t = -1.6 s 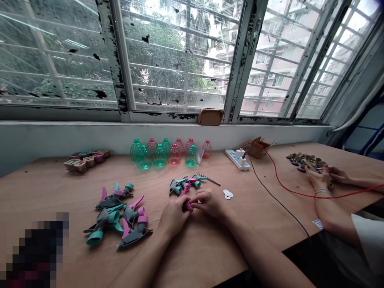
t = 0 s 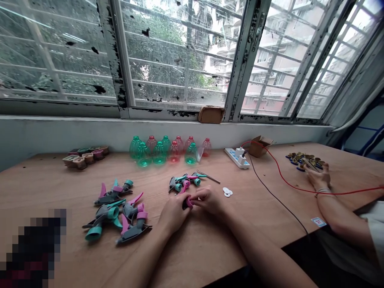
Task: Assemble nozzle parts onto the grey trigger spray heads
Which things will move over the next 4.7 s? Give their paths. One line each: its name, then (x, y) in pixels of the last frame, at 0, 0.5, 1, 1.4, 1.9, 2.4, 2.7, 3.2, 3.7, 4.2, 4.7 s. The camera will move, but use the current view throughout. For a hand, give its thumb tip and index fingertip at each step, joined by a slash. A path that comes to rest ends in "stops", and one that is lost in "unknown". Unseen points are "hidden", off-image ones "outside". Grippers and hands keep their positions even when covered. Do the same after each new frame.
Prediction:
grey spray head with pink trigger and collar: (187, 202) (187, 202) (188, 202) (189, 200) (185, 193) (169, 181) stops
left hand: (189, 206)/(195, 200) (190, 206)/(196, 199) (190, 206)/(195, 198) (191, 205)/(195, 195) (186, 196)/(190, 186) (170, 189)/(175, 179) (173, 190)/(175, 176) (178, 188)/(177, 176) (177, 190)/(173, 177) (177, 190)/(176, 177) (176, 191)/(174, 180)
right hand: (191, 202)/(189, 202) (191, 202)/(189, 203) (192, 202)/(190, 202) (193, 201)/(191, 202) (195, 196)/(193, 192) (224, 193)/(226, 185) (226, 196)/(225, 191) (221, 192)/(222, 190) (219, 189)/(221, 188) (212, 181)/(213, 186) (207, 185)/(208, 188)

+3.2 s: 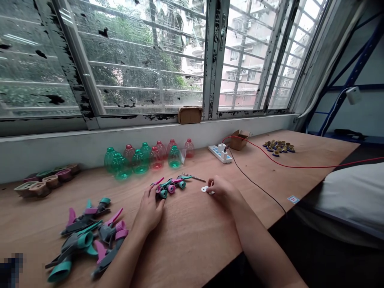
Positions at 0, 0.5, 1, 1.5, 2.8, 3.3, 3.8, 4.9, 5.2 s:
grey spray head with pink trigger and collar: (108, 231) (108, 231) (108, 231) (108, 231) (116, 228) (149, 225) (174, 232) (174, 216) (162, 206)
small white round gasket: (205, 189) (204, 188) hidden hidden hidden hidden hidden hidden (171, 201)
left hand: (162, 198)/(160, 185) (161, 199)/(156, 187) (161, 199)/(159, 186) (161, 202)/(157, 190) (119, 213)/(126, 208) (149, 200)/(154, 196) (183, 229)/(179, 227) (177, 223)/(185, 207) (169, 208)/(171, 198)
right hand: (207, 192)/(208, 190) (205, 190)/(207, 189) (197, 183)/(198, 188) (192, 188)/(193, 191) (191, 190)/(194, 194) (190, 191)/(193, 195) (191, 190)/(191, 194) (189, 194)/(191, 196) (171, 200)/(175, 202)

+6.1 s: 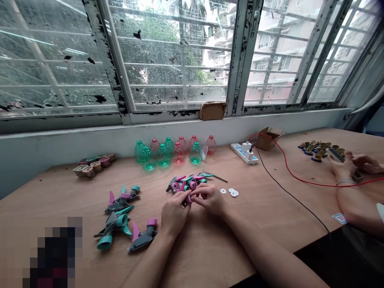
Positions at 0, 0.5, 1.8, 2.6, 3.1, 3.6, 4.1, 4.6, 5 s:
grey spray head with pink trigger and collar: (187, 199) (189, 199) (190, 202) (190, 203) (188, 204) (193, 205) (162, 185) (166, 190) (162, 192)
left hand: (190, 200)/(193, 190) (191, 201)/(195, 192) (191, 203)/(195, 196) (191, 206)/(197, 199) (192, 209)/(199, 199) (193, 209)/(196, 201) (166, 193)/(172, 182) (168, 191)/(171, 180) (162, 197)/(158, 197)
right hand: (192, 197)/(190, 196) (192, 198)/(191, 199) (192, 201)/(190, 203) (192, 204)/(191, 204) (191, 211)/(190, 204) (192, 210)/(191, 204) (195, 196)/(197, 201) (200, 187)/(202, 192) (224, 192)/(223, 188)

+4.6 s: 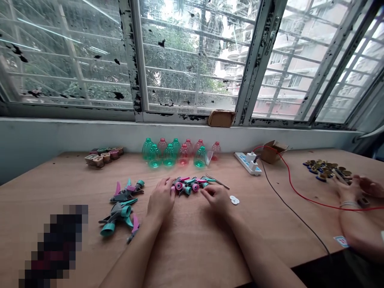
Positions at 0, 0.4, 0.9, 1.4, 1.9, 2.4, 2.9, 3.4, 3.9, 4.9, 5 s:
grey spray head with pink trigger and collar: (134, 231) (134, 231) (167, 218) (197, 218) (201, 210) (191, 197) (191, 200) (190, 200) (190, 201) (190, 204) (190, 205)
small white round gasket: (224, 196) (223, 196) (221, 196) (217, 200) (211, 197) (203, 193) (194, 198) (194, 199) (193, 201) hidden hidden
left hand: (171, 188)/(176, 178) (166, 193)/(162, 193) (161, 225)/(171, 212) (193, 229)/(202, 221) (197, 219)/(203, 211) (192, 201)/(194, 192) (194, 202)/(197, 194) (194, 202)/(197, 195) (194, 203)/(200, 194) (191, 206)/(199, 202) (191, 207)/(199, 203)
right hand: (203, 189)/(204, 195) (225, 198)/(224, 193) (222, 200)/(221, 197) (219, 203)/(219, 202) (213, 198)/(210, 193) (201, 193)/(203, 193) (194, 199)/(196, 198) (193, 201)/(194, 199) (192, 201)/(192, 200) (192, 203)/(191, 202) (193, 204)/(191, 204)

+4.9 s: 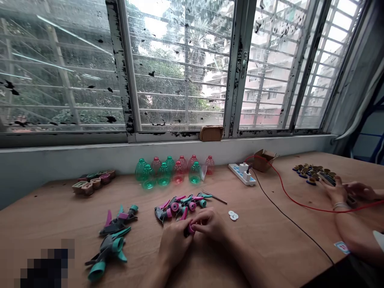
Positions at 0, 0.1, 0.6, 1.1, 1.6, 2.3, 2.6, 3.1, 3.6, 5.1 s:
grey spray head with pink trigger and collar: (189, 229) (189, 229) (189, 230) (190, 230) (191, 231) (165, 205) (158, 211) (152, 215) (148, 221) (148, 221)
grey spray head with pink trigger and collar: (113, 226) (113, 226) (113, 226) (113, 226) (113, 226) (113, 226) (113, 226) (113, 226) (113, 227) (199, 230)
left hand: (191, 230)/(198, 224) (191, 231)/(199, 226) (191, 232)/(199, 228) (192, 233)/(200, 224) (191, 234)/(199, 227) (172, 216)/(177, 200) (161, 215)/(168, 201) (158, 212)/(162, 201) (138, 215)/(135, 211) (200, 236)/(208, 218)
right hand: (192, 227)/(190, 226) (192, 228)/(191, 227) (194, 228)/(192, 229) (195, 229)/(192, 232) (196, 229)/(193, 232) (199, 214)/(200, 219) (197, 217)/(201, 224) (218, 207)/(221, 207) (231, 221)/(229, 218) (207, 203)/(206, 204)

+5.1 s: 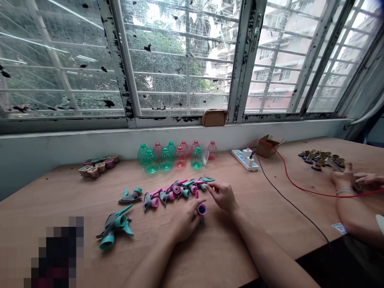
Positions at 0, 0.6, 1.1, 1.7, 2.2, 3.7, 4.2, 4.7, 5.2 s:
grey spray head with pink trigger and collar: (199, 210) (189, 206) (187, 207) (189, 208) (188, 209) (155, 217) stops
grey spray head with teal trigger and collar: (131, 197) (131, 197) (131, 197) (131, 197) (131, 197) (128, 194) (127, 195) (148, 181) (176, 190)
small white round gasket: hidden (198, 197) (190, 205) (194, 207) hidden hidden hidden hidden hidden
left hand: (199, 215)/(207, 200) (196, 209)/(201, 197) (196, 207)/(201, 196) (195, 210)/(202, 202) (195, 211)/(204, 203) (146, 192)/(143, 186) (138, 195)/(139, 187) (157, 186)/(159, 177) (181, 198)/(189, 190)
right hand: (207, 186)/(206, 187) (200, 198)/(198, 198) (194, 204)/(192, 205) (195, 205)/(195, 206) (195, 208)/(194, 208) (201, 197)/(200, 199) (200, 201)/(199, 203) stops

